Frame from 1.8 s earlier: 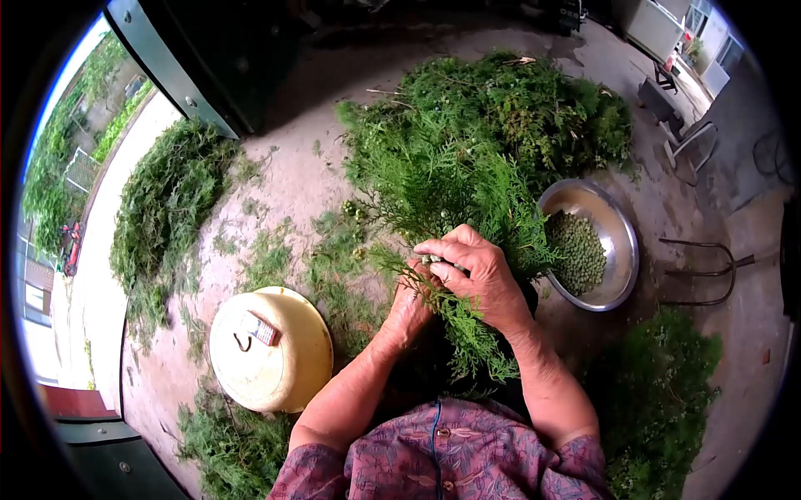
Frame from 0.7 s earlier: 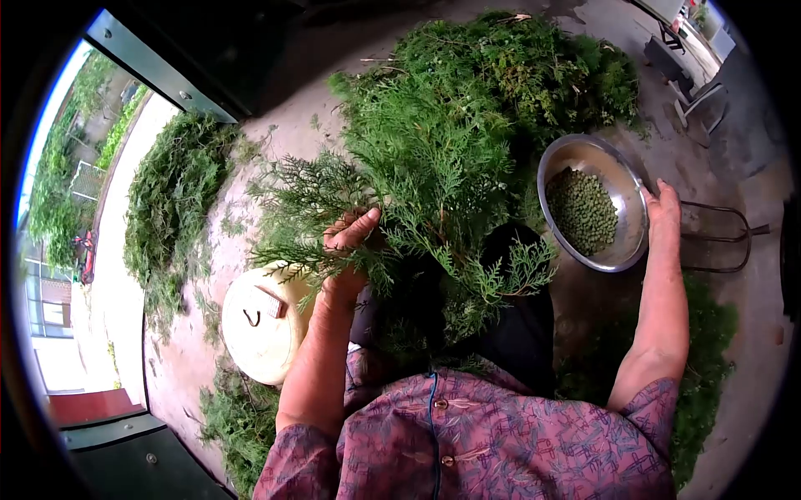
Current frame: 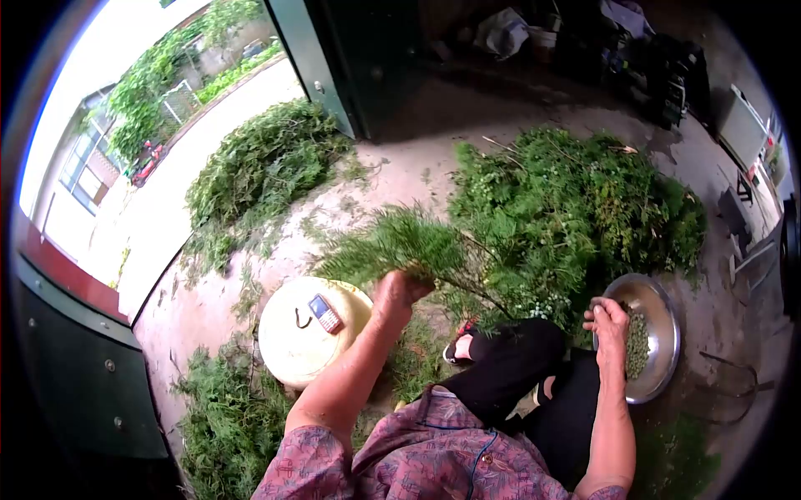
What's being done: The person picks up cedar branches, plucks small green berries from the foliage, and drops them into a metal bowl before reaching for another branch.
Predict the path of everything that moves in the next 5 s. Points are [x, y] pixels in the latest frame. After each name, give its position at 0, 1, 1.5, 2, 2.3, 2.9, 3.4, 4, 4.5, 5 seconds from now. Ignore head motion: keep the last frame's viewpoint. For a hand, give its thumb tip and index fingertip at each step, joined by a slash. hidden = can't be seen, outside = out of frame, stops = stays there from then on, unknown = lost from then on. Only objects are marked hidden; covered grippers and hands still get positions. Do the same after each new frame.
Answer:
cedar branch with green berries: hidden hidden hidden hidden hidden [505, 323] [560, 255] [598, 217] [608, 215] [602, 207]
left hand: [403, 271]/[415, 267] [339, 220]/[345, 217] [465, 200]/[472, 199] [530, 210]/[532, 212] [536, 208]/[539, 212] [534, 205]/[538, 210] [552, 202]/[554, 206] [590, 240]/[588, 235] [595, 232]/[594, 232] [598, 224]/[594, 223]
right hand: [599, 307]/[594, 301] [582, 330]/[579, 325] [598, 334]/[595, 329] [565, 309]/[560, 308] [562, 288]/[560, 286] [497, 327]/[502, 327] [587, 248]/[584, 252] [596, 232]/[594, 228] [624, 231]/[619, 229] [625, 237]/[624, 231]

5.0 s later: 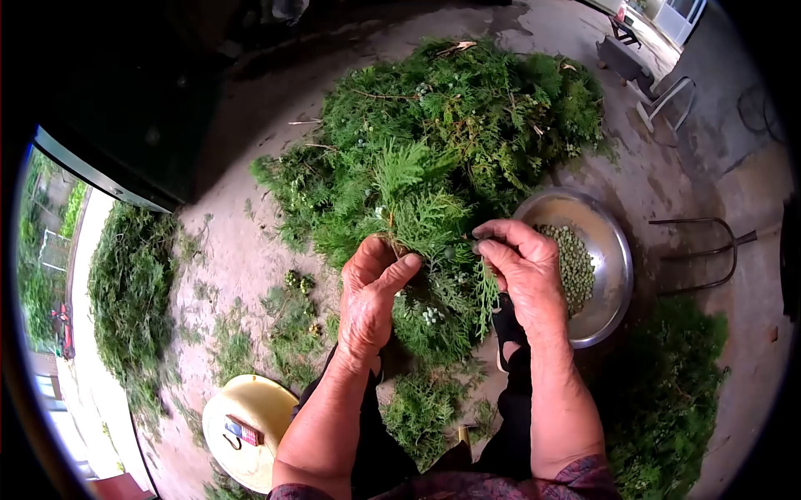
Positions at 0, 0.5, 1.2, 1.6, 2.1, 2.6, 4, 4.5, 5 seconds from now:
cedar branch with green berries: [416, 215] [402, 215] [380, 223] [396, 227] [376, 224] [387, 228] [405, 236] [399, 237] [399, 240]
left hand: [417, 257]/[412, 254] [426, 263]/[433, 258] [400, 250]/[406, 246] [418, 259]/[420, 259] [402, 254]/[399, 245] [409, 261]/[403, 258] [427, 270]/[410, 287] [422, 267]/[430, 281] [425, 269]/[424, 276]
right hand: [486, 244]/[481, 231] [456, 264]/[454, 246] [500, 240]/[489, 224] [461, 247]/[454, 257] [460, 253]/[453, 254] [437, 270]/[422, 270] [464, 274]/[450, 256] [440, 282]/[432, 249] [446, 275]/[449, 261]

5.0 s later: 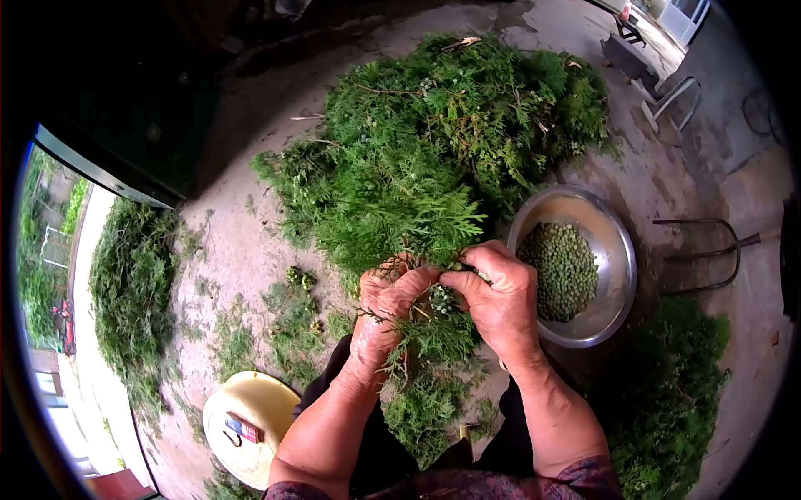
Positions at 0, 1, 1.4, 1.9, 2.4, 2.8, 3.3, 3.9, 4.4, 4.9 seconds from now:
cedar branch with green berries: [403, 237] [394, 240] [437, 261] [414, 257] [390, 255] [387, 241] [409, 246] [391, 257] [387, 242] [380, 247]
left hand: [429, 267]/[429, 275] [424, 266]/[418, 286] [462, 300]/[448, 321] [441, 270]/[439, 305] [362, 244]/[378, 257] [354, 224]/[409, 232] [454, 291]/[448, 270] [462, 291]/[452, 298] [444, 262]/[442, 276] [450, 266]/[444, 263]
right hand: [450, 273]/[454, 259] [603, 228]/[600, 222] [485, 258]/[473, 239] [579, 234]/[580, 216] [459, 305]/[450, 265] [465, 283]/[456, 265] [472, 286]/[464, 258] [531, 233]/[525, 223] [515, 247]/[498, 228] [464, 277]/[461, 249]

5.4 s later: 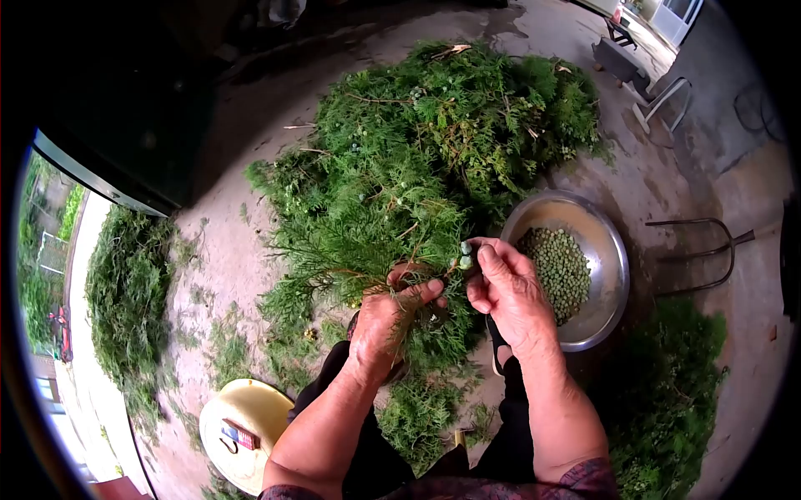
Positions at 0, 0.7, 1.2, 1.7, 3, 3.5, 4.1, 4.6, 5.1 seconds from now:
cedar branch with green berries: [373, 262] [368, 263] [360, 261] [364, 264] [367, 267] [354, 263] [363, 271] [371, 265] [362, 251]
left hand: [441, 281]/[433, 273] [432, 281]/[420, 271] [423, 277]/[422, 274] [432, 274]/[429, 272] [432, 289]/[425, 292] [420, 274]/[413, 278] [439, 293]/[433, 283] [439, 289]/[429, 283] [377, 255]/[383, 273]
right hand: [488, 247]/[473, 249] [494, 256]/[491, 241] [483, 254]/[475, 254] [445, 282]/[446, 277] [483, 253]/[484, 248] [482, 258]/[471, 255] [478, 255]/[475, 257] [457, 274]/[453, 272] [593, 240]/[604, 223]

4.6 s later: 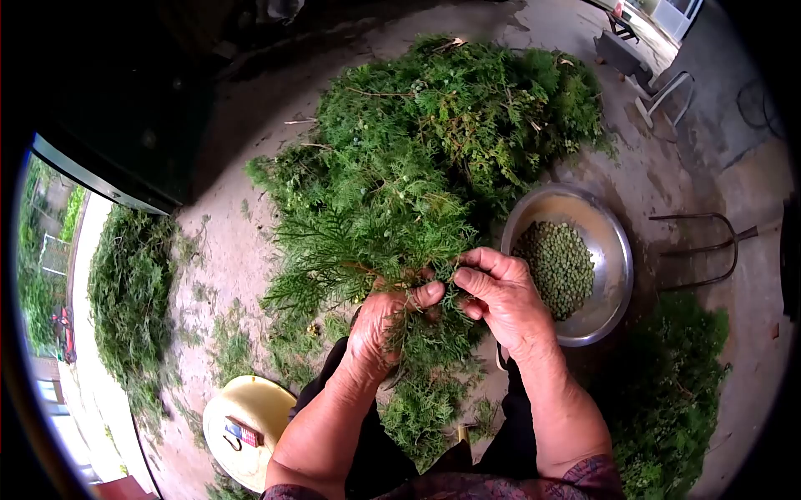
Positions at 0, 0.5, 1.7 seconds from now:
cedar branch with green berries: [373, 260] [363, 246] [368, 251]
left hand: [443, 284]/[432, 278] [379, 250]/[385, 268] [405, 256]/[411, 253]
right hand: [461, 269]/[456, 266] [598, 234]/[609, 217] [479, 275]/[471, 259]

